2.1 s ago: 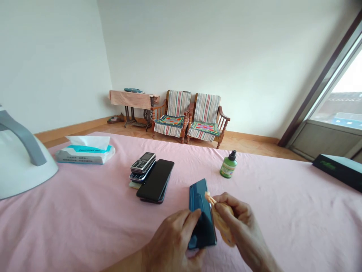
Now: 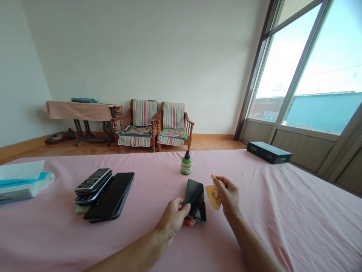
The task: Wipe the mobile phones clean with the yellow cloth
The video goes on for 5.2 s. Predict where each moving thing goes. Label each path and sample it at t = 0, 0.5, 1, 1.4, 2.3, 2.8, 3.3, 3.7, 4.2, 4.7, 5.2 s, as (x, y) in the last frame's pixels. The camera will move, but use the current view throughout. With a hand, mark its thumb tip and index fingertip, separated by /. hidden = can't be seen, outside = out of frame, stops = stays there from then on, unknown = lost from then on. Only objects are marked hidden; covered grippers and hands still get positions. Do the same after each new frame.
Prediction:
teal-backed smartphone: (195, 200) (205, 198) (202, 200) stops
black smartphone: (111, 195) (111, 195) (111, 195) (117, 191) (114, 198) (143, 211) (156, 217) (167, 222) (164, 219) stops
yellow cloth: (213, 194) (211, 195) (207, 197) (206, 200) (206, 200) (205, 199) (205, 199) (206, 198) (179, 198) (165, 194) (160, 198)
left hand: (194, 202)/(190, 206) (202, 220)/(203, 201) (161, 215)/(168, 197) (121, 200)/(115, 185) (109, 219)/(109, 191) (124, 236)/(137, 199) unknown
right hand: (214, 177)/(213, 179) (212, 177)/(211, 180) (207, 181)/(207, 183) (203, 185)/(205, 185) (203, 185)/(204, 186) (202, 184)/(203, 186) (202, 184)/(202, 186) (204, 184)/(204, 185) (179, 196)/(174, 198) (170, 201)/(162, 205) (166, 201)/(159, 205)

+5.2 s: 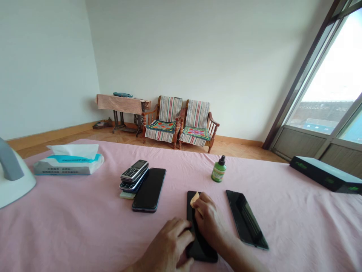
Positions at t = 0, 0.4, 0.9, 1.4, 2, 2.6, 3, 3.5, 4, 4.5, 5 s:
yellow cloth: (195, 199) (192, 198) (192, 193) (192, 188) (192, 192) (188, 196) (189, 196) (201, 188) (204, 189) (185, 191) (193, 200)
left hand: (188, 264)/(199, 240) (184, 261)/(198, 240) (185, 256)/(197, 238) (184, 253)/(198, 237) (188, 262)/(199, 241) (186, 266)/(196, 242) (196, 266)/(196, 241) (188, 263)/(196, 239) (186, 265)/(198, 238) (190, 266)/(199, 240) (194, 271)/(199, 246)
right hand: (201, 205)/(193, 207) (198, 204)/(190, 205) (197, 200)/(189, 201) (196, 196)/(189, 199) (197, 199)/(189, 203) (194, 203)/(186, 207) (196, 200)/(188, 203) (206, 198)/(197, 199) (209, 199)/(200, 200) (192, 195)/(185, 201) (199, 206)/(191, 209)

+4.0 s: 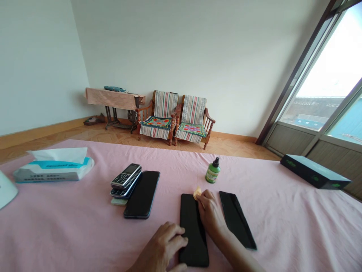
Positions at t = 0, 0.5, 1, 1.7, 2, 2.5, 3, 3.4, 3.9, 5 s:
yellow cloth: (197, 193) (179, 196) (186, 205) (195, 213) (191, 203) (193, 217) (185, 206) (185, 228) (187, 214) (185, 227)
left hand: outside/(190, 245) outside/(191, 247) outside/(191, 253) outside/(192, 255) outside/(187, 251) outside/(186, 251) outside/(185, 242) outside/(181, 223) stops
right hand: (202, 204)/(194, 204) (185, 200)/(179, 207) (192, 212)/(184, 215) (199, 222)/(194, 224) (195, 206)/(190, 209) (199, 223)/(193, 230) (191, 212)/(183, 214) (193, 234)/(184, 240) (189, 226)/(183, 226) (190, 232)/(183, 237)

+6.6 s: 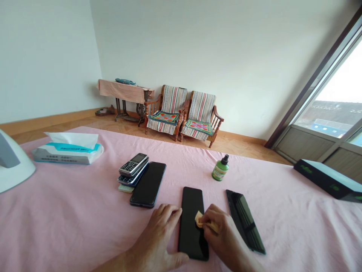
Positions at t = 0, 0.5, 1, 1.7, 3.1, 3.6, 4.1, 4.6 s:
yellow cloth: (200, 219) (194, 231) (187, 233) (196, 211) (192, 189) (184, 233) (178, 242) (186, 247)
left hand: (185, 265)/(188, 215) (183, 266)/(187, 215) (180, 264)/(187, 214) (181, 263)/(186, 217) (183, 265)/(186, 223) (181, 263)/(185, 221) (178, 260)/(189, 214) (185, 268)/(189, 214)
right hand: (207, 223)/(200, 227) (206, 236)/(193, 240) (201, 242)/(187, 246) (201, 222)/(193, 224) (195, 191)/(189, 192) (193, 241)/(183, 245) (191, 251)/(177, 257) (202, 258)/(189, 263)

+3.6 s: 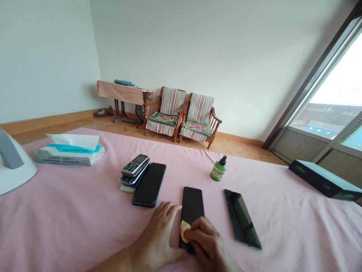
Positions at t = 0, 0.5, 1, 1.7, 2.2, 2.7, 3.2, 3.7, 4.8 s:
yellow cloth: (185, 230) (180, 239) (187, 244) (186, 244) (182, 231) (187, 186) (188, 214) (196, 208) (200, 195)
left hand: (183, 259)/(186, 219) (180, 257)/(190, 213) (187, 263)/(190, 213) (184, 260)/(187, 209) (185, 261)/(187, 211) stops
right hand: (194, 238)/(184, 242) (192, 248)/(178, 253) (202, 254)/(190, 259) (198, 247)/(190, 254) (193, 234)/(184, 238) (190, 187)/(184, 189) (196, 219)/(188, 221) (200, 212)/(194, 217) (203, 198)/(198, 201)

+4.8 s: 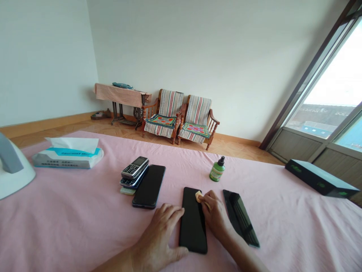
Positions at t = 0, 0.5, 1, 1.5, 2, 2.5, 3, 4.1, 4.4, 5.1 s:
black smartphone: (193, 219) (193, 219) (193, 219) (193, 219) (193, 219) (193, 219) (197, 222) (189, 203) stops
yellow cloth: (199, 196) (188, 190) (189, 188) (182, 191) (194, 192) (200, 232) (198, 213) (199, 186) (194, 192) (199, 186)
left hand: (185, 257)/(188, 213) (190, 258)/(192, 217) (186, 256)/(191, 218) (185, 255)/(191, 216) (191, 260)/(191, 216) (186, 255)/(192, 217) (192, 256)/(195, 226) (181, 223)/(186, 225) (180, 220)/(184, 227) (181, 220)/(183, 228)
right hand: (203, 199)/(198, 202) (192, 192)/(185, 195) (193, 192)/(185, 194) (188, 193)/(181, 196) (200, 197)/(192, 198) (202, 239)/(198, 246) (199, 216)/(196, 219) (201, 199)/(192, 190) (200, 200)/(190, 190) (202, 195)/(193, 186)

